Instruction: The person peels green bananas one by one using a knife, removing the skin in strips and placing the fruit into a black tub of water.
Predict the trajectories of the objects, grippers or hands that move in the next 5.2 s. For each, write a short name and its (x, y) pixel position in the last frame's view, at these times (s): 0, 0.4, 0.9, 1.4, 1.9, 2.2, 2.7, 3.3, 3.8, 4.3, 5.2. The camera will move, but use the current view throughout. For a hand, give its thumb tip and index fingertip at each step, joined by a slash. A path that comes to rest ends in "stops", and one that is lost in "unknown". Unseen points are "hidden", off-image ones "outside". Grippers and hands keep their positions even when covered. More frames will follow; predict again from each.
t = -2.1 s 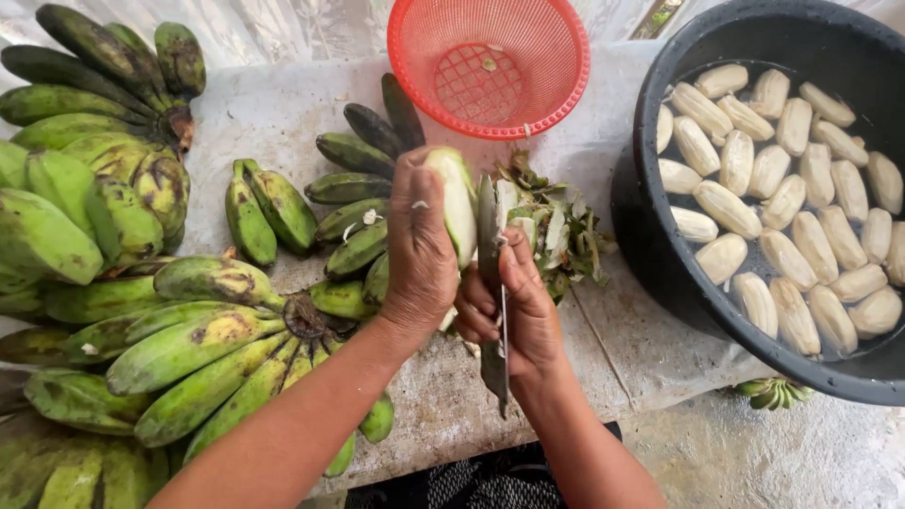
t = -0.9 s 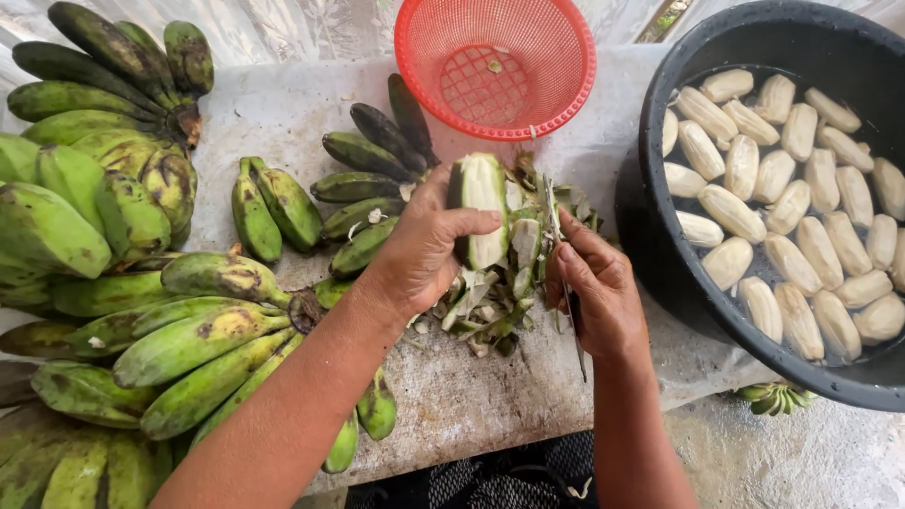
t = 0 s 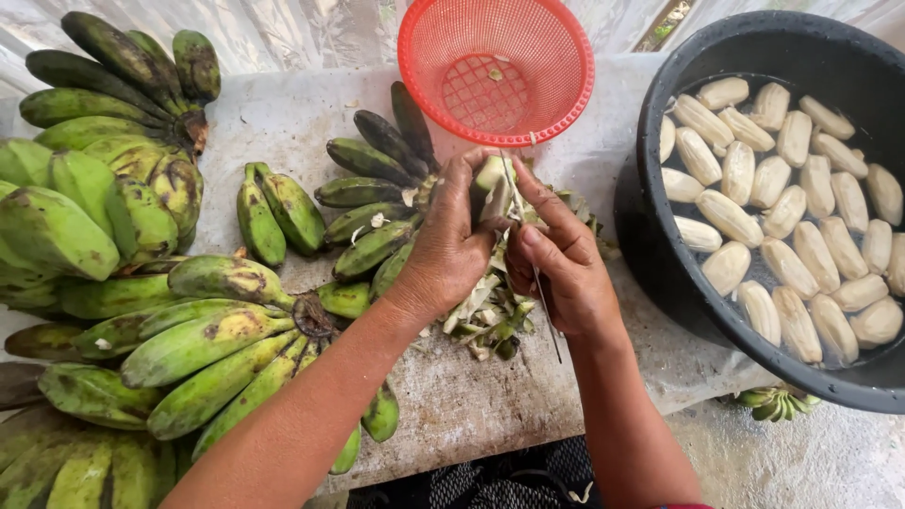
partly peeled green banana: (491, 187) (496, 185) (498, 185) (501, 177) (456, 172) (449, 168) (466, 185) (469, 184) (474, 190) (485, 185) (493, 209)
kitchen knife: (533, 262) (529, 239) (540, 280) (523, 247) (536, 272) (559, 289) (510, 255) (512, 275) (505, 255) (509, 255) (543, 274)
left hand: (490, 222)/(492, 153) (485, 210)/(496, 150) (496, 178)/(514, 143) (513, 189)/(504, 136) (438, 154)/(464, 137) (419, 138)/(444, 124) (448, 164)/(467, 154) (448, 150)/(473, 143) (454, 166)/(472, 156) (464, 164)/(474, 140) (480, 181)/(495, 164)
right hand: (525, 232)/(515, 171) (540, 194)/(511, 179) (528, 242)/(526, 184) (536, 204)/(514, 194) (556, 252)/(536, 221) (548, 246)/(545, 226) (484, 270)/(500, 199) (499, 286)/(523, 199) (494, 269)/(502, 215) (498, 267)/(523, 191) (558, 242)/(516, 248)

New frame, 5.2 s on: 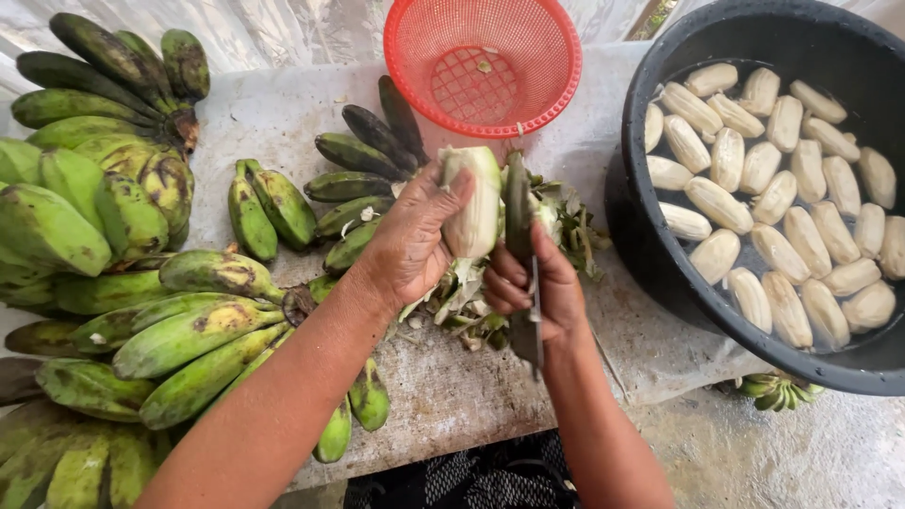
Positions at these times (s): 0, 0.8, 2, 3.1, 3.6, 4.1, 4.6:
partly peeled green banana: (472, 201) (477, 230) (465, 185) (465, 190) (479, 176) (484, 186) (489, 189)
kitchen knife: (525, 264) (513, 251) (499, 277) (505, 268) (510, 255) (533, 255) (543, 265)
left hand: (457, 173)/(473, 156) (479, 191)/(504, 187) (434, 153)/(457, 139) (433, 153)/(466, 147) (487, 177)/(476, 145) (507, 209)/(491, 146) (515, 229)/(513, 152)
right hand: (537, 231)/(498, 239) (511, 233)/(509, 185) (487, 251)/(494, 200) (488, 237)/(488, 193) (513, 219)/(502, 195) (537, 219)/(513, 186) (531, 235)/(514, 187)

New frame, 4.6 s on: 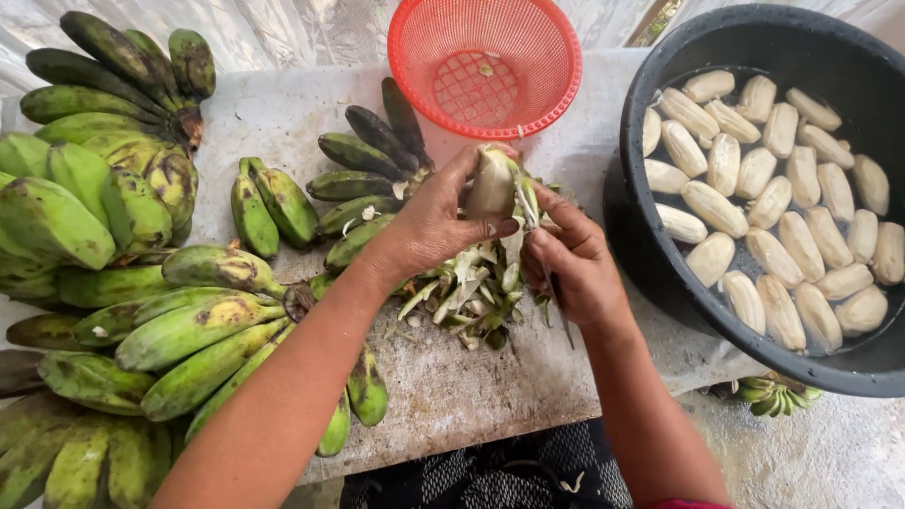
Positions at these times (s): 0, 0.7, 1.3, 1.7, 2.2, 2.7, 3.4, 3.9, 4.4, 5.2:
partly peeled green banana: (493, 191) (488, 195) (490, 205) (475, 205) (458, 171) (460, 169) (468, 168) (469, 167) (479, 177) (478, 173)
kitchen knife: (544, 266) (530, 258) (542, 246) (564, 270) (507, 259) (500, 269) (532, 277) (520, 267) (516, 247) (524, 264)
left hand: (518, 230)/(517, 155) (500, 226)/(490, 170) (509, 237)/(515, 171) (477, 215)/(497, 170) (447, 159)/(462, 135) (457, 167)/(450, 129) (487, 186)/(468, 129) (485, 197)/(465, 138) (506, 210)/(476, 146) (484, 197)/(468, 132)
right hand: (534, 236)/(517, 190) (516, 229)/(511, 183) (558, 204)/(525, 208) (574, 226)/(530, 207) (486, 258)/(496, 184) (491, 241)/(494, 184) (532, 252)/(510, 194) (512, 247)/(509, 178) (525, 211)/(508, 179) (538, 203)/(512, 220)

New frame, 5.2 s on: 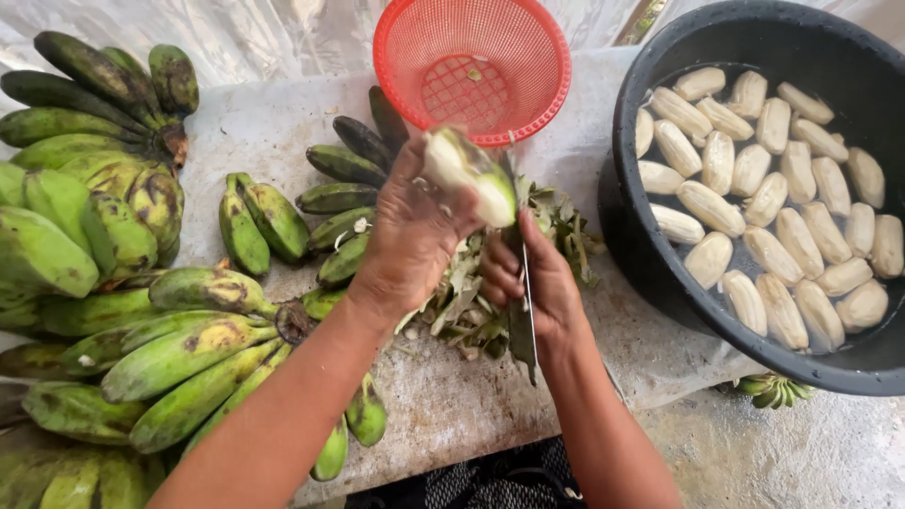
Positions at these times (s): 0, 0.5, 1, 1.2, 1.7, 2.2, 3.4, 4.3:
partly peeled green banana: (471, 177) (491, 179) (495, 196) (505, 223) (456, 160) (466, 180) (478, 198) (491, 199)
kitchen knife: (522, 266) (543, 273) (532, 256) (538, 248) (570, 260) (510, 255) (525, 271) (532, 271)
left hand: (478, 202)/(459, 134) (500, 219)/(493, 165) (512, 230)/(498, 175) (530, 248)/(512, 191) (427, 155)/(452, 127) (438, 163)/(462, 151) (449, 171)/(481, 160) (470, 190)/(493, 162)
right hand: (535, 203)/(508, 222) (532, 254)/(532, 166) (525, 232)/(514, 175) (536, 212)/(520, 183) (569, 222)/(543, 180) (484, 270)/(509, 183) (506, 289)/(520, 204) (529, 287)/(537, 204)

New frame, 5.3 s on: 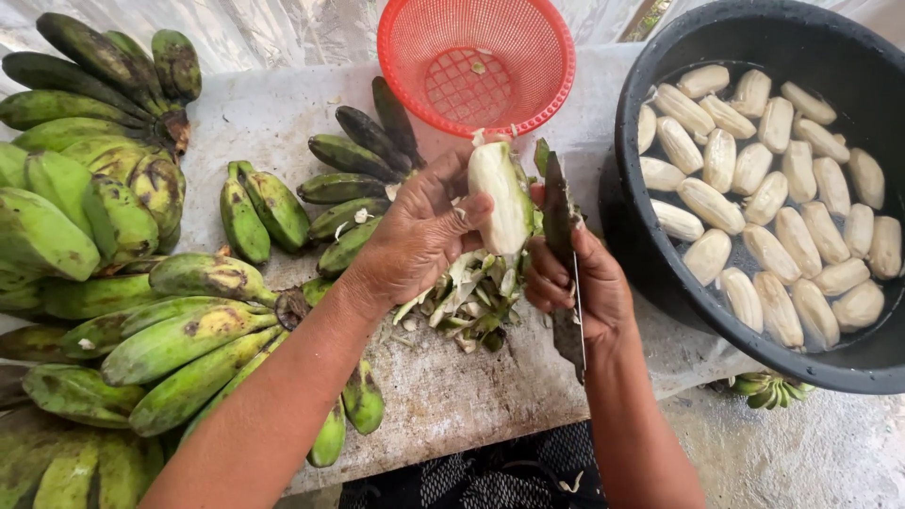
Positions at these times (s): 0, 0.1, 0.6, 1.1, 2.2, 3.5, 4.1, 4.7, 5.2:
partly peeled green banana: (499, 195) (490, 193) (506, 200) (517, 211) (473, 191) (458, 206) (466, 210) (469, 207) (464, 195)
kitchen knife: (566, 266) (562, 258) (544, 276) (554, 254) (513, 272) (494, 290) (520, 287) (504, 257) (517, 270)
left hand: (484, 200)/(502, 149) (478, 196)/(499, 148) (515, 235)/(515, 172) (522, 246)/(527, 179) (462, 172)/(478, 146) (442, 170)/(464, 170) (454, 177)/(478, 167) (456, 178)/(478, 158) (451, 174)/(459, 141)
right hand: (583, 234)/(534, 199) (577, 235)/(538, 192) (538, 238)/(529, 177) (569, 219)/(541, 194) (495, 286)/(524, 193) (481, 307)/(507, 212) (502, 280)/(496, 229) (491, 272)/(496, 205) (537, 224)/(494, 211)

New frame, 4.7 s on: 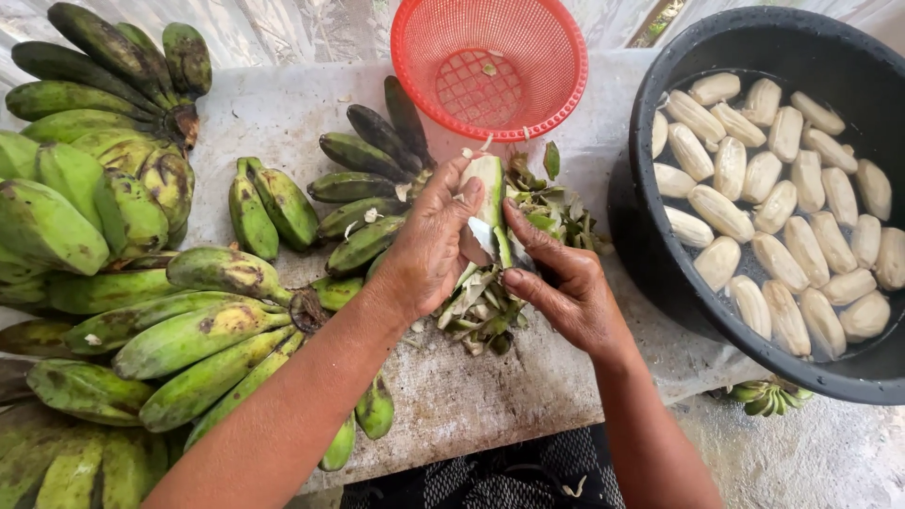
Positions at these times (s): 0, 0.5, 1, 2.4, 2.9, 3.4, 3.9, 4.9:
partly peeled green banana: (484, 208) (480, 196) (502, 230) (490, 225) (501, 239) (480, 216) stops
kitchen knife: (518, 259) (530, 272) (575, 275) (559, 307) (559, 268) (558, 249) (538, 251) (498, 265)
left hand: (473, 179)/(494, 159) (469, 175)/(476, 142) (504, 200)/(512, 186) (486, 191)/(504, 187) (501, 203)/(520, 197) (480, 180)/(507, 186) (478, 185)/(499, 191) (475, 186)/(496, 173)
right hand: (505, 274)/(511, 207) (551, 227)/(507, 213) (608, 252)/(582, 220) (547, 261)/(540, 202) (554, 240)/(550, 197) (558, 223)/(533, 224) (534, 231)/(524, 250) (493, 268)/(494, 285)

